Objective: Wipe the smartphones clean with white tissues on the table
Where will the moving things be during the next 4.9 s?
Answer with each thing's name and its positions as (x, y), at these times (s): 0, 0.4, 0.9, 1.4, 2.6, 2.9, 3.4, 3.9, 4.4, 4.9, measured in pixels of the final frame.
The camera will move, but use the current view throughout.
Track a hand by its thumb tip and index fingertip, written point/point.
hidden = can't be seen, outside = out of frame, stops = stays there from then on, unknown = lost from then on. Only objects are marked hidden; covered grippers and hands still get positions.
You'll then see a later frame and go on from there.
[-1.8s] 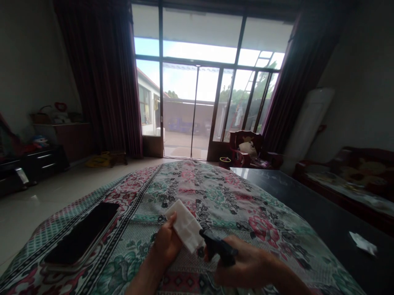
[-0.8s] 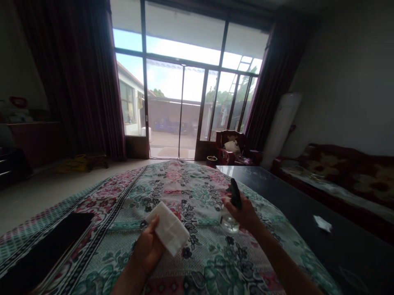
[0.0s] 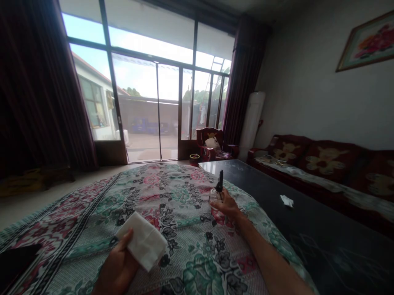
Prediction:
folded white tissue: (144, 241) (144, 240) (144, 242) (141, 241) (140, 260) stops
dark blue smartphone: (15, 264) (15, 264) (15, 264) (15, 264) (15, 264) (15, 264) (23, 267) (32, 269) (66, 249) (116, 251)
right hand: (213, 201)/(217, 188) (213, 202)/(221, 185) (215, 202)/(227, 184) (215, 204)/(230, 189) (150, 241)/(151, 235) (153, 241)/(156, 229) (69, 260)/(59, 242) (23, 262)/(27, 245) (64, 244)/(70, 227) (157, 232)/(159, 245)

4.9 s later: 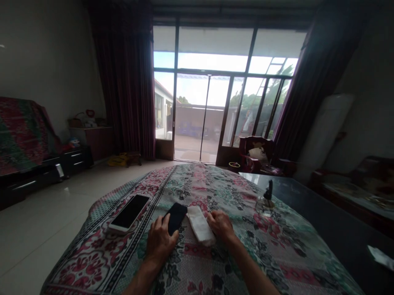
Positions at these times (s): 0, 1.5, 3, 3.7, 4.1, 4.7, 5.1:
folded white tissue: (200, 225) (236, 201) (207, 207) (216, 205) (196, 212) (204, 209) (213, 207)
dark blue smartphone: (175, 218) (202, 220) (202, 221) (204, 221) (208, 217) (199, 218) (202, 218)
left hand: (173, 229)/(169, 214) (192, 230)/(188, 210) (191, 229)/(192, 210) (190, 228)/(192, 211) (189, 228)/(191, 211) (191, 225)/(191, 209) (192, 225)/(191, 209)
right hand: (208, 212)/(209, 223) (242, 201)/(243, 197) (210, 213)/(205, 209) (219, 213)/(214, 209) (199, 222)/(193, 216) (206, 220)/(202, 211) (216, 216)/(211, 209)

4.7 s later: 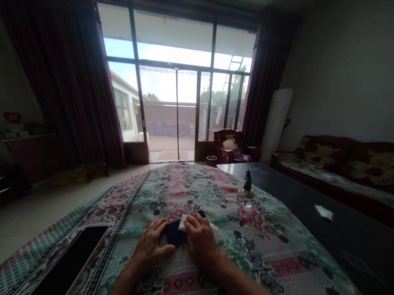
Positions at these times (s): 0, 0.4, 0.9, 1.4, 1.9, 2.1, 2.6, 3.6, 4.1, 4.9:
folded white tissue: (184, 223) (194, 216) (182, 227) (199, 214) (173, 228) (175, 227) (190, 212) (176, 221) (189, 213) (182, 216)
dark blue smartphone: (180, 230) (185, 229) (184, 225) (186, 228) (193, 221) (195, 220) (182, 230) (189, 223) (183, 228) (181, 226)
right hand: (188, 235)/(182, 223) (200, 225)/(193, 218) (187, 240)/(181, 228) (204, 221)/(198, 213) (176, 243)/(171, 226) (180, 239)/(172, 225) (194, 224)/(190, 210) (182, 234)/(176, 220) (196, 223)/(189, 214) (189, 227)/(182, 216)

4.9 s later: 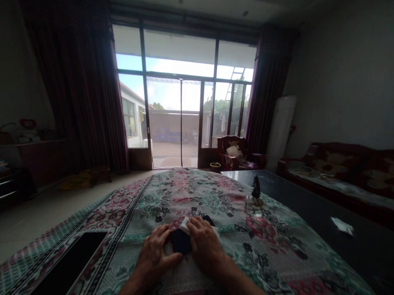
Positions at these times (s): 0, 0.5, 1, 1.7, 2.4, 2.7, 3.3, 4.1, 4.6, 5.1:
folded white tissue: (185, 225) (199, 220) (178, 242) (199, 226) (183, 232) (199, 219) (185, 226) (180, 228) (177, 229) (205, 216)
dark blue smartphone: (184, 236) (189, 235) (195, 231) (190, 236) (193, 232) (190, 237) (187, 236) (189, 234) (196, 228) (192, 235)
right hand: (193, 237)/(185, 224) (207, 234)/(200, 218) (183, 267)/(175, 245) (207, 242)/(199, 225) (193, 247)/(183, 232) (207, 231)/(199, 217) (192, 239)/(183, 225) (188, 240)/(179, 226) (185, 239)/(175, 228) (212, 227)/(205, 214)

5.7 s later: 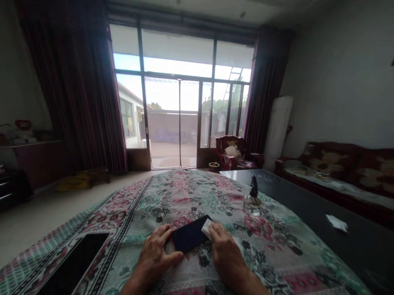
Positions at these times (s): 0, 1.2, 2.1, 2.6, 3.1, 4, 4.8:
folded white tissue: (207, 228) (194, 242) (204, 236) (184, 241) (174, 237) (190, 218) (211, 223)
left hand: (178, 254)/(175, 230) (168, 242)/(174, 231) (175, 251)/(173, 228) (168, 246)/(173, 229) (162, 240)/(170, 228) (176, 244)/(171, 227) (173, 242)/(173, 229)
right hand: (218, 244)/(208, 227) (202, 257)/(193, 242) (213, 253)/(203, 236) (187, 257)/(180, 244) (176, 248)/(170, 241) (194, 222)/(189, 221) (217, 228)/(212, 226)

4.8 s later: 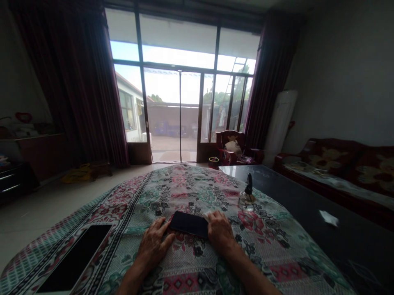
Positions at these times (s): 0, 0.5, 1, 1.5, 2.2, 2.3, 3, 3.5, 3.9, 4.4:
folded white tissue: (206, 217) (200, 219) (188, 225) (196, 220) (199, 221) (200, 221) (175, 233) (189, 221) (192, 220) (177, 230)
dark blue smartphone: (190, 225) (186, 227) (180, 227) (183, 228) (187, 228) (187, 228) (191, 226) (186, 229) (187, 229) (193, 224)
left hand: (171, 234)/(170, 222) (169, 233)/(168, 222) (168, 233)/(165, 224) (170, 235)/(167, 225) (173, 238)/(167, 234) (172, 238)/(166, 224) (168, 241)/(170, 221) stops
right hand: (212, 222)/(207, 220) (206, 226)/(199, 223) (194, 236)/(186, 229) (200, 226)/(194, 223) (210, 238)/(197, 217) (210, 238)/(197, 218) (182, 249)/(171, 235) (198, 231)/(188, 222) (200, 234)/(192, 221) (184, 245)/(174, 230)

